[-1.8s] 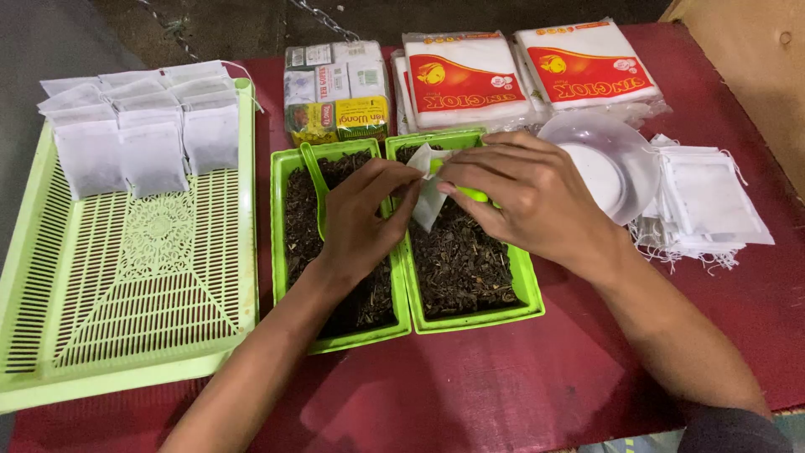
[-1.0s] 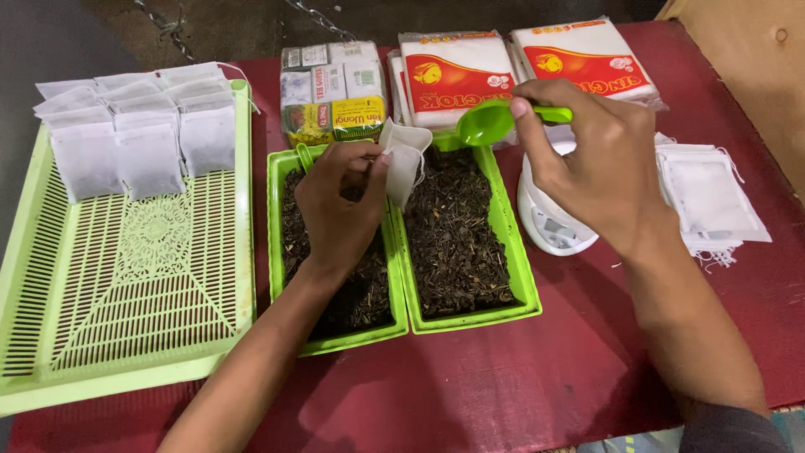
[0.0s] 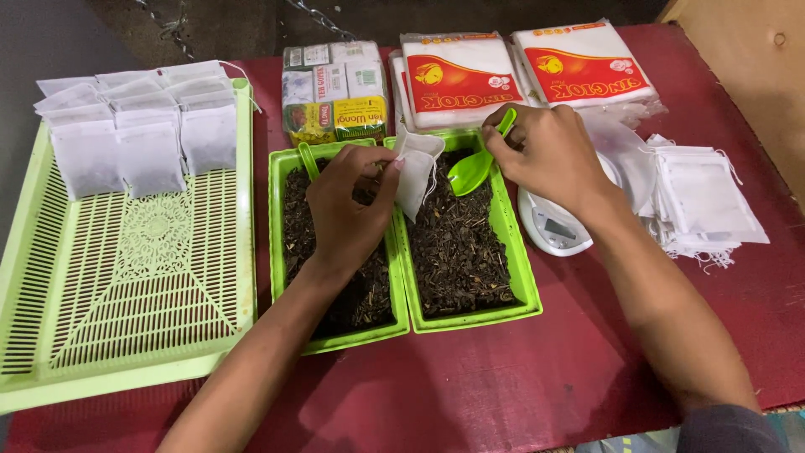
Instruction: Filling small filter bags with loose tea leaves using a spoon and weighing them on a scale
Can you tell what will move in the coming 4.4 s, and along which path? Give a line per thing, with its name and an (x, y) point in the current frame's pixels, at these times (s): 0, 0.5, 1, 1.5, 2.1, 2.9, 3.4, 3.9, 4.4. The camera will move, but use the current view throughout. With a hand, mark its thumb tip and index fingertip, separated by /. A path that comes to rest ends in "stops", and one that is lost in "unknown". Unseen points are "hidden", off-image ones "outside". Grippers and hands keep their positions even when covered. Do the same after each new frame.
white drawstring filter bag: (416, 171) (417, 170) (424, 184) (442, 191) (442, 193) (417, 170) stops
green plastic spoon: (479, 160) (480, 156) (525, 124) (511, 173) (482, 168) (499, 118) (512, 223) (481, 222) (485, 168)
left hand: (396, 157)/(396, 153) (395, 159)/(395, 153) (407, 170)/(411, 171) (435, 210)/(444, 199) (436, 206)/(443, 198) (392, 166)/(396, 158) (399, 168)/(403, 162) (400, 167)/(408, 151) (400, 169)/(404, 166)
right hand: (492, 139)/(493, 135) (501, 133)/(491, 136) (546, 81)/(539, 88) (522, 128)/(506, 140) (487, 141)/(485, 133) (523, 97)/(525, 102) (497, 189)/(471, 169) (454, 197)/(457, 188) (481, 123)/(489, 121)

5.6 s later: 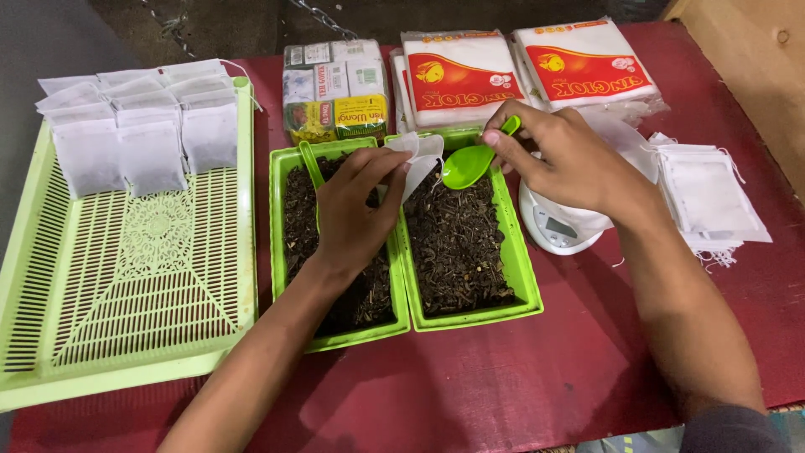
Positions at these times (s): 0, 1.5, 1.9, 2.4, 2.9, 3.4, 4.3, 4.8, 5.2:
white drawstring filter bag: (419, 162) (427, 187) (433, 188) (438, 193) (439, 180) (435, 194) (434, 194) (423, 181) (431, 175)
green plastic spoon: (477, 157) (498, 120) (512, 130) (516, 153) (476, 164) (462, 164) (466, 160) (447, 170) (461, 166)
left hand: (404, 168)/(410, 155) (415, 176)/(418, 170) (422, 183)/(424, 178) (425, 194)/(432, 185) (435, 212)/(440, 198) (427, 196)/(435, 184) (423, 185)/(425, 178) stops
right hand: (485, 139)/(491, 143) (534, 76)/(533, 92) (552, 65)/(541, 95) (548, 79)/(550, 111) (480, 151)/(479, 151) (471, 166)/(464, 158) (475, 149)/(469, 147) (442, 179)/(444, 172) (457, 178)/(449, 161)

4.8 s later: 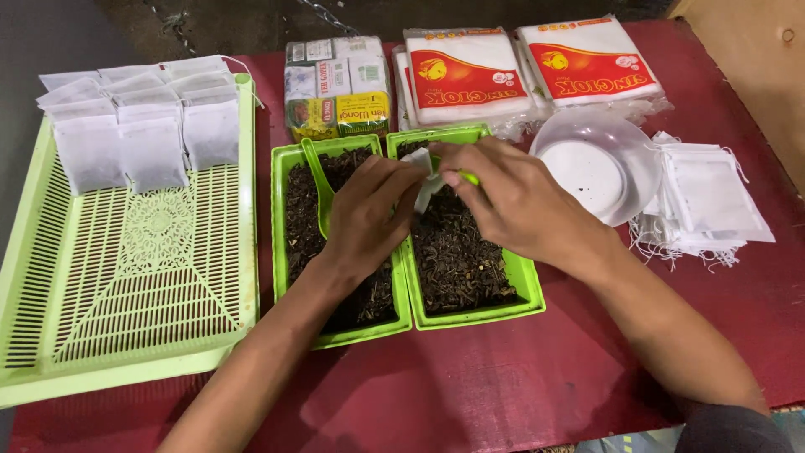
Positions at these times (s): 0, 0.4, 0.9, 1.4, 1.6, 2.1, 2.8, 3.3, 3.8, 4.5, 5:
white drawstring filter bag: (426, 180) (434, 174) (431, 176) (431, 179) (429, 184) (434, 194) (442, 190) (417, 163) stops
green plastic spoon: (450, 169) (465, 165) (463, 170) (454, 172) (457, 168) (463, 182) (477, 161) (482, 134) (465, 147) (484, 141) (475, 153)
left hand: (420, 181)/(425, 171) (421, 183)/(428, 171) (422, 184)/(422, 172) (421, 183)/(427, 171) (419, 181)/(423, 168) (425, 182)/(431, 170) (431, 184)/(429, 176) (394, 152)/(405, 141) stops
right hand: (446, 178)/(448, 171) (461, 176)/(453, 160) (450, 175)/(445, 162) (448, 178)/(443, 169) (449, 177)/(449, 167) (442, 188)/(442, 173) (489, 171)/(484, 165) (486, 128)/(477, 121) (466, 138)/(460, 137) (480, 131)/(483, 122) (473, 151)/(473, 139)

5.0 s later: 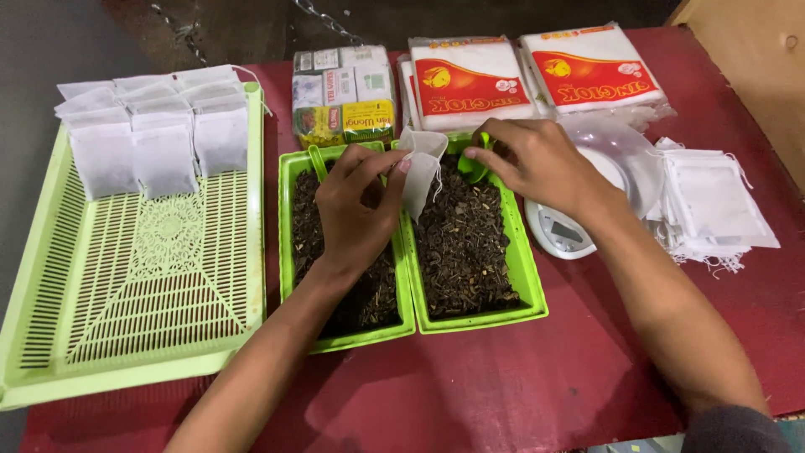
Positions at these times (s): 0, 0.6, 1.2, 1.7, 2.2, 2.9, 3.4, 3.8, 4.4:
white drawstring filter bag: (420, 170) (422, 170) (422, 172) (428, 172) (436, 186) (435, 186) (411, 164) stops
green plastic spoon: (477, 160) (479, 147) (486, 139) (509, 114) (515, 119) (483, 143) (475, 156) (462, 177) (448, 177)
left hand: (400, 160)/(407, 150) (401, 160)/(410, 150) (403, 159)/(411, 150) (412, 167)/(414, 166) (423, 180)/(422, 178) (424, 177)/(422, 173) (394, 155)/(392, 153) (393, 153)/(395, 149) (385, 149)/(389, 146)
right hand: (475, 158)/(475, 145) (486, 139)/(495, 133) (500, 117)/(498, 118) (535, 83)/(534, 86) (548, 86)/(545, 94) (496, 149)/(495, 140) (485, 147)/(489, 142) (466, 170)/(465, 161) (461, 166)/(456, 160)

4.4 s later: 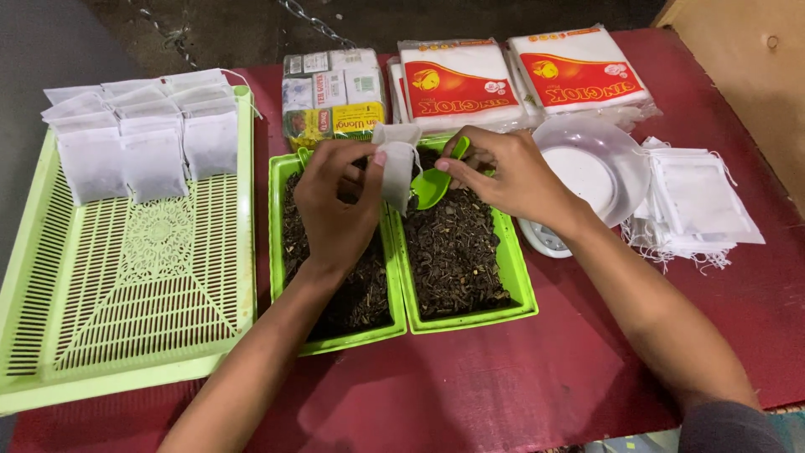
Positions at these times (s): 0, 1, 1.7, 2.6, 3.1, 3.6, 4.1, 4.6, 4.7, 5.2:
white drawstring filter bag: (396, 164) (418, 176) (426, 186) (405, 164) (419, 177) (421, 183) (426, 183) (432, 193) (433, 196) (428, 191)
green plastic spoon: (436, 177) (503, 112) (470, 138) (483, 191) (478, 181) (469, 185) (502, 124) (494, 127) (483, 138) (469, 144)
left hand: (373, 150)/(377, 146) (403, 171)/(403, 170) (412, 176)/(410, 172) (381, 152)/(387, 146) (403, 167)/(405, 162) (405, 171)/(407, 165) (411, 178)/(411, 172) (418, 184)/(416, 179) (420, 188)/(418, 178) (414, 179)/(414, 176)
right hand: (449, 166)/(445, 160) (537, 75)/(538, 85) (481, 157)/(487, 137) (481, 175)/(481, 173) (483, 158)/(484, 157) (475, 163)/(476, 161) (513, 98)/(512, 101) (508, 109)/(515, 101) (495, 128)/(498, 117) (477, 159)/(488, 133)

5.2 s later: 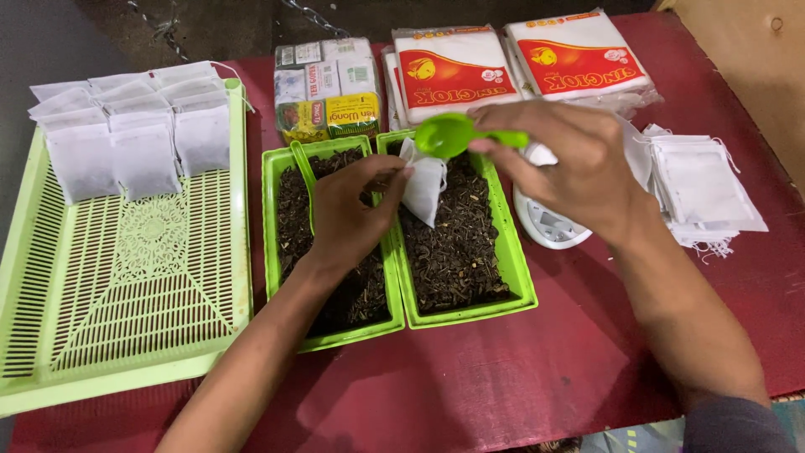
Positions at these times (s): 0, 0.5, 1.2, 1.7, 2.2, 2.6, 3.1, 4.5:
white drawstring filter bag: (424, 184) (399, 159) (402, 163) (404, 163) (406, 165) (411, 170) (414, 181) (401, 162)
green plastic spoon: (464, 135) (475, 126) (456, 136) (465, 128) (472, 120) (492, 100) (466, 123) (476, 188)
left hand: (409, 172)/(409, 169) (369, 142)/(381, 134) (381, 150)/(383, 140) (385, 154)/(385, 148) (386, 156)/(386, 153) (397, 160)/(393, 160) (402, 165)/(400, 164) (386, 153)/(384, 153)
right hand: (473, 150)/(484, 124) (477, 127)/(477, 119) (460, 133)/(461, 126) (473, 114)/(474, 113) (484, 98)/(492, 103) (519, 67)/(517, 75) (481, 116)/(488, 103) (466, 180)/(511, 172)

